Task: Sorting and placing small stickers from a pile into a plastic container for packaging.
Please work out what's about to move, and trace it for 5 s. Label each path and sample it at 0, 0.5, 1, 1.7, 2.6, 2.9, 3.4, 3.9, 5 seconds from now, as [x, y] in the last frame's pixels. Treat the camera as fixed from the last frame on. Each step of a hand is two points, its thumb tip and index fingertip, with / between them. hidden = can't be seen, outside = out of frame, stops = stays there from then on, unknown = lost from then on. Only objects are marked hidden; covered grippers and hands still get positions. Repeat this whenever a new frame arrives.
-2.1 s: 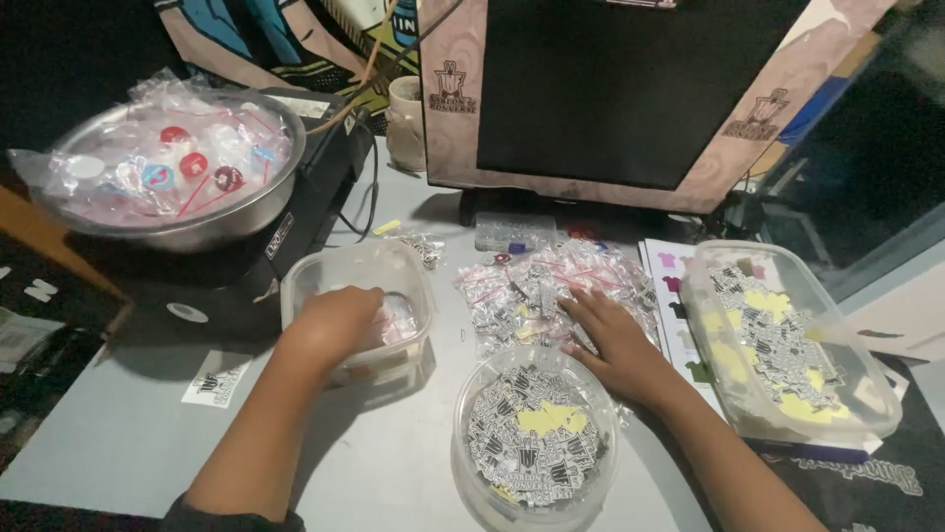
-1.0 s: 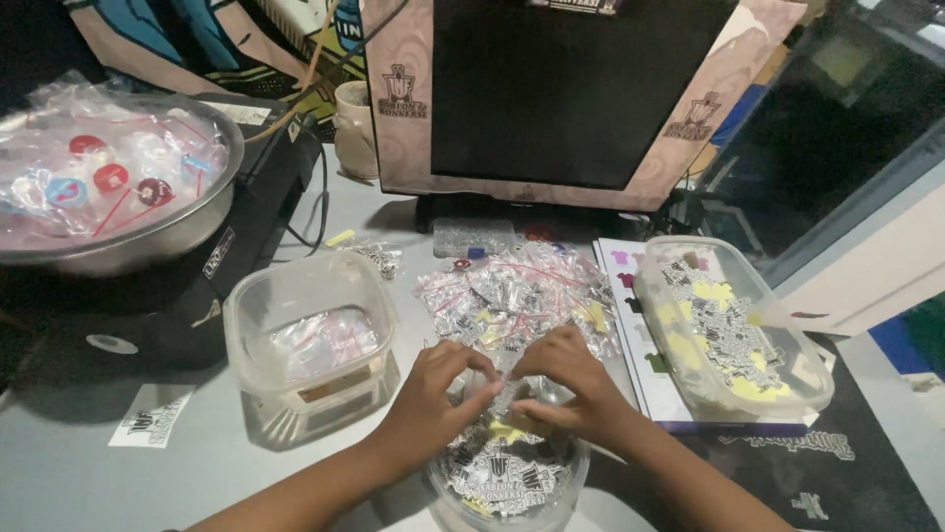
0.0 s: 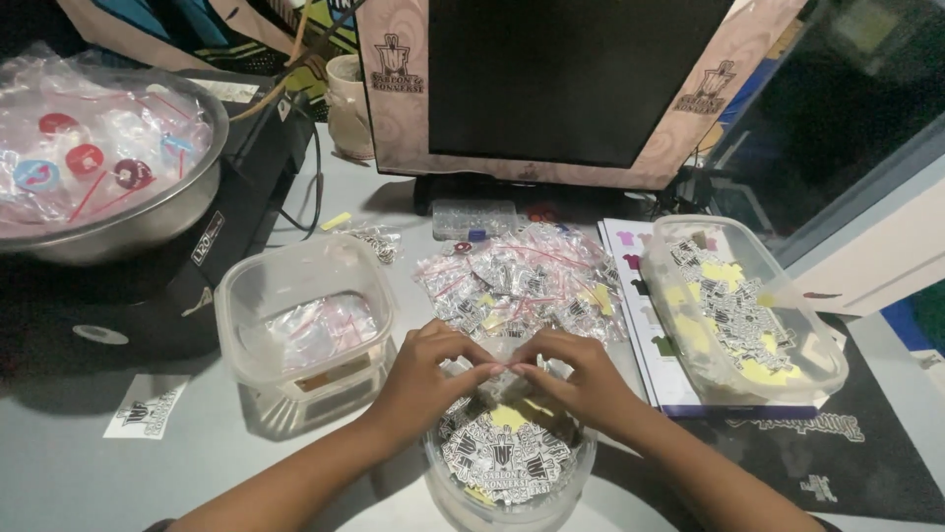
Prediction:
small clear zip bag with red seal: [503, 375] [496, 371] [497, 382] [501, 372] [487, 368] [491, 358] stops
left hand: [502, 371]/[495, 368] [505, 392]/[482, 383] [508, 407]/[480, 385] [494, 368]/[496, 353] [504, 384]/[490, 337] [506, 382]/[500, 335] stops
right hand: [517, 375]/[513, 369] [513, 388]/[504, 369] [511, 398]/[505, 379] [515, 382]/[509, 368] [524, 389]/[497, 362] [525, 361]/[518, 348] [511, 403]/[516, 382] [517, 402]/[510, 381] [524, 365]/[525, 353]

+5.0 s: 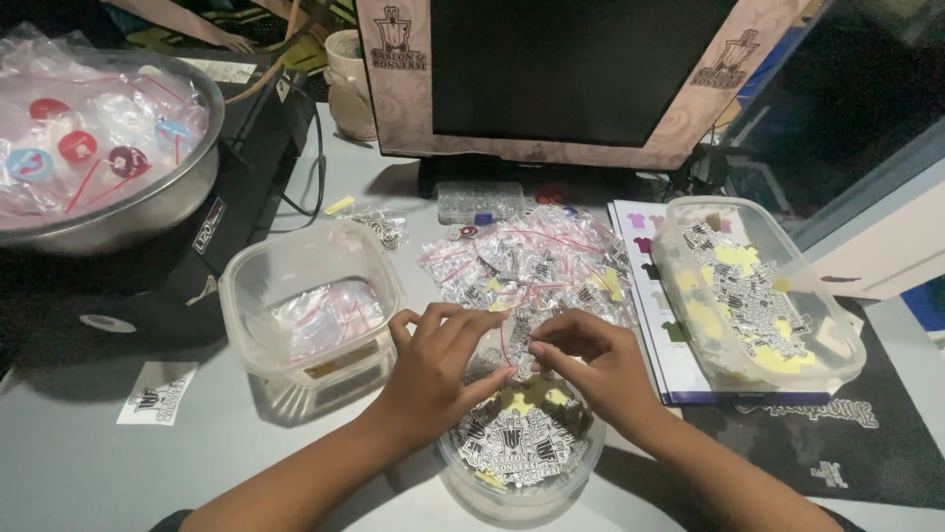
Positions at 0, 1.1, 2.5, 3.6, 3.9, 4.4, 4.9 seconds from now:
small clear zip bag with red seal: [496, 343] [499, 340] [509, 367] [521, 374] [519, 372] [518, 369] [489, 342]
black-and-white logo sticker: [526, 337] [521, 334] [518, 361] hidden hidden hidden hidden
left hand: [512, 371]/[503, 320] [513, 370]/[508, 315] [520, 375]/[510, 338] [532, 388]/[529, 347] [532, 385]/[529, 343] [531, 392]/[524, 339] [514, 363]/[505, 314]
right hand: [531, 353]/[533, 341] [525, 332]/[526, 320] [511, 375]/[525, 367] [522, 378]/[534, 373] [519, 370]/[525, 372] [522, 371]/[522, 360] [511, 384]/[503, 362]

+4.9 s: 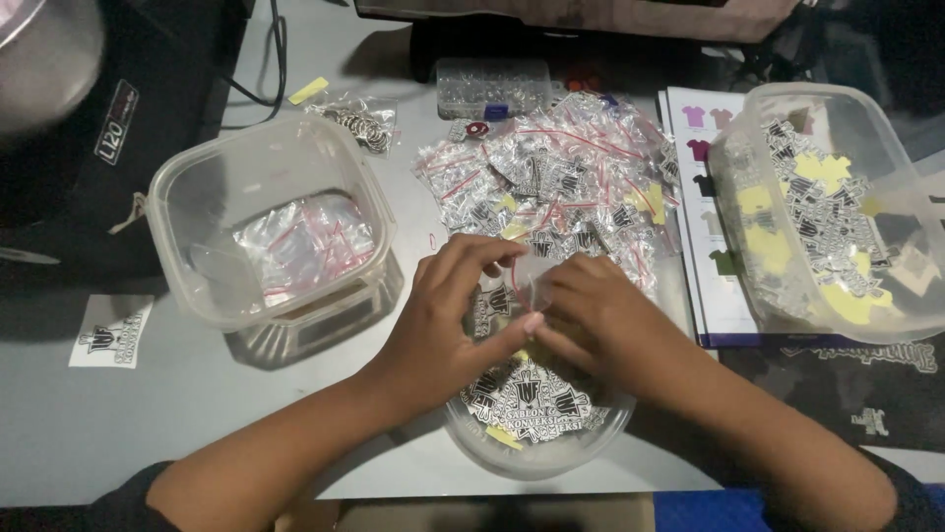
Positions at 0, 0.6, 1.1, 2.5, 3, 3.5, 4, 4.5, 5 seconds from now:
small clear zip bag with red seal: [505, 291] [505, 288] [509, 289] [531, 309] [515, 301] [516, 309] [521, 291] stops
black-and-white logo sticker: hidden hidden [571, 267] [562, 306] [557, 297] [557, 299] [560, 285] stops
left hand: [537, 321]/[526, 254] [532, 318]/[518, 249] [534, 328]/[525, 252] [550, 353]/[544, 285] [520, 309]/[518, 291] [533, 329]/[533, 299] [529, 325]/[526, 291] [528, 336]/[523, 278] [527, 326]/[532, 265]
right hand: [529, 333]/[519, 305] [532, 359]/[521, 339] [579, 273]/[589, 256] [535, 312]/[561, 310] [548, 307]/[546, 293] [540, 312]/[548, 304] [554, 299]/[556, 289] [553, 309]/[547, 290] [552, 312]/[545, 304]

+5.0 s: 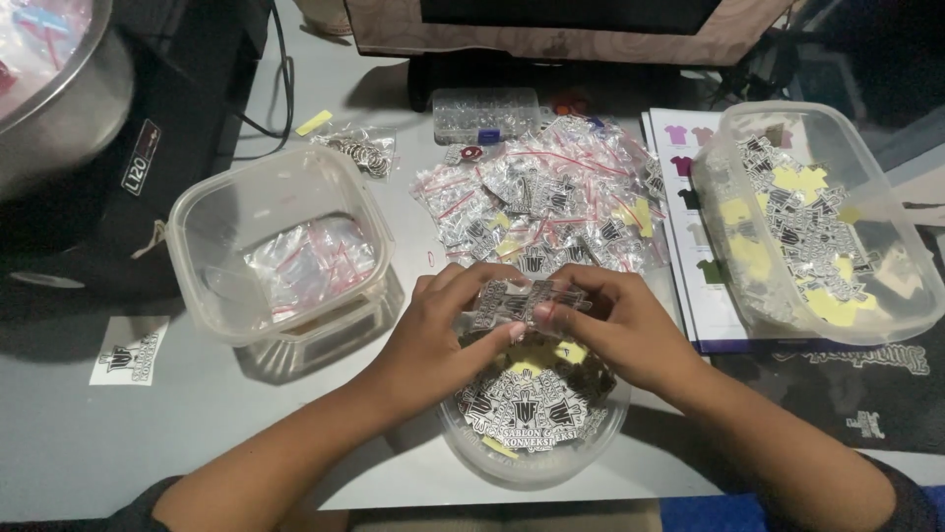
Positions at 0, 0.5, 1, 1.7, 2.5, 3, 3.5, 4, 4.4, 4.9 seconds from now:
small clear zip bag with red seal: [511, 303] [510, 304] [507, 309] [514, 321] [516, 321] [515, 316] [516, 316] [523, 314] [522, 306] [517, 302]
black-and-white logo sticker: [552, 300] [553, 299] [545, 309] [549, 323] [550, 323] [551, 316] [547, 315] [547, 311] hidden hidden
left hand: [517, 335]/[520, 278] [521, 338]/[521, 271] [528, 339]/[522, 279] [518, 350]/[523, 281] [536, 357]/[530, 285] [516, 343]/[524, 276] [519, 345]/[518, 265] [522, 335]/[525, 299] [499, 306]/[501, 283] [505, 309]/[495, 271]
right hand: [541, 322]/[535, 315] [540, 312]/[536, 314] [535, 320]/[543, 317] [541, 333]/[542, 326] [537, 342]/[539, 332] [542, 331]/[538, 319] [545, 318]/[538, 300] [539, 326]/[550, 317] [548, 309]/[538, 301] [547, 311]/[538, 299]

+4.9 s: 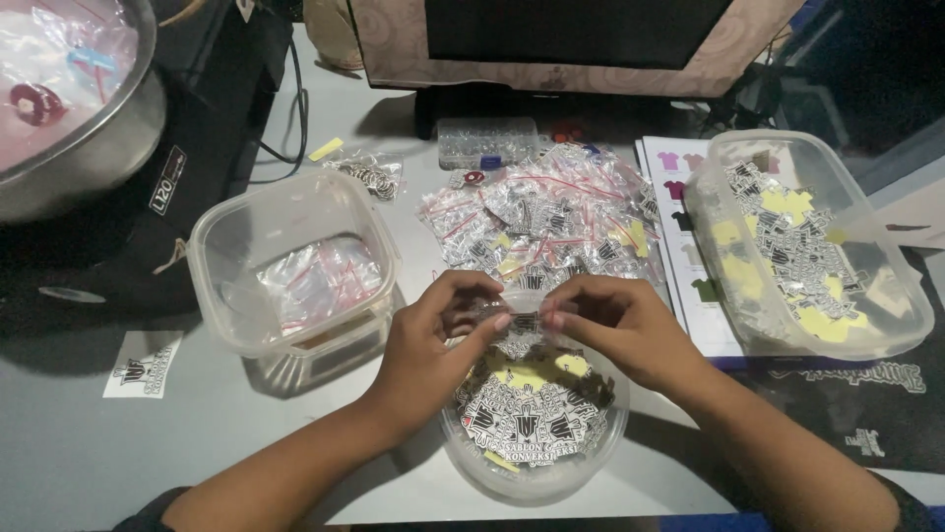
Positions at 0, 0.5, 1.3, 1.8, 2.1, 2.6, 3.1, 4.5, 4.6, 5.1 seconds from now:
left hand: [507, 321]/[498, 286] [549, 384]/[537, 308] [524, 352]/[514, 292] [523, 347]/[511, 288] [530, 353]/[511, 294] [529, 347]/[505, 290] [527, 345]/[506, 293] [535, 362]/[521, 303] [535, 364]/[524, 301] [509, 329]/[509, 291]
right hand: [547, 324]/[538, 314] [542, 339]/[541, 309] [519, 383]/[521, 360] [573, 279]/[570, 263] [566, 305]/[562, 291] [555, 315]/[557, 286] [561, 327]/[538, 307] [535, 339]/[558, 246] [533, 341]/[532, 258] [535, 326]/[531, 307]

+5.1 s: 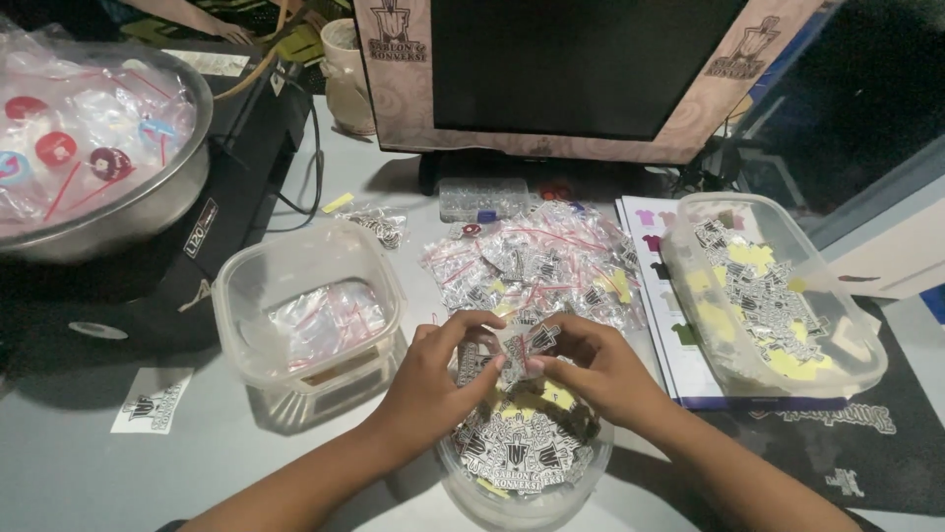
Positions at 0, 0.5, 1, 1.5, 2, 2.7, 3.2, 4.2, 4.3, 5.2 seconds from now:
small clear zip bag with red seal: [512, 355] [506, 367] [512, 364] [511, 366] [512, 355] [519, 354] [517, 347] [598, 291] [588, 297] hidden
left hand: [504, 365]/[503, 330] [510, 379]/[510, 342] [511, 373]/[511, 349] [517, 386]/[516, 349] [510, 372]/[510, 334] [505, 362]/[510, 331] [498, 360]/[505, 331] [497, 370]/[495, 370] [510, 388]/[511, 370] [337, 328]/[332, 288]
right hand: [527, 362]/[523, 346] [528, 373]/[536, 365] [529, 368]/[526, 366] [529, 374]/[534, 368] [538, 352]/[534, 348] [541, 352]/[538, 346] [543, 358]/[536, 351] [609, 272]/[605, 259] [599, 280]/[604, 259] [564, 304]/[567, 252]

